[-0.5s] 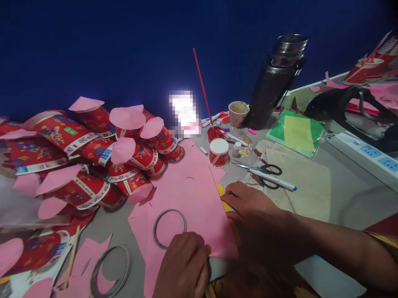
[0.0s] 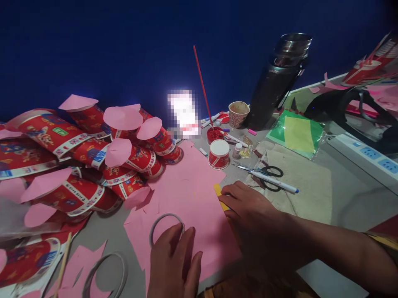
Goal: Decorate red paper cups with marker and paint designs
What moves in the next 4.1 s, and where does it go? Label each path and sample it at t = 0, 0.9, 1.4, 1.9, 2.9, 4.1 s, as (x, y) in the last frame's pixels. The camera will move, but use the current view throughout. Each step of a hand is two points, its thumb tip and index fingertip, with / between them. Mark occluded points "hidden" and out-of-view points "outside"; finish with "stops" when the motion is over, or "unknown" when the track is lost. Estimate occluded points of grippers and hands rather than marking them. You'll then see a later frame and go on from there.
thin gray ring: (167, 233) (197, 210) (205, 205) (206, 207) stops
left hand: (191, 249)/(190, 231) (197, 230)/(205, 226) (202, 221)/(211, 219) (204, 224)/(212, 222) (208, 226)/(211, 223) (206, 230)/(213, 229)

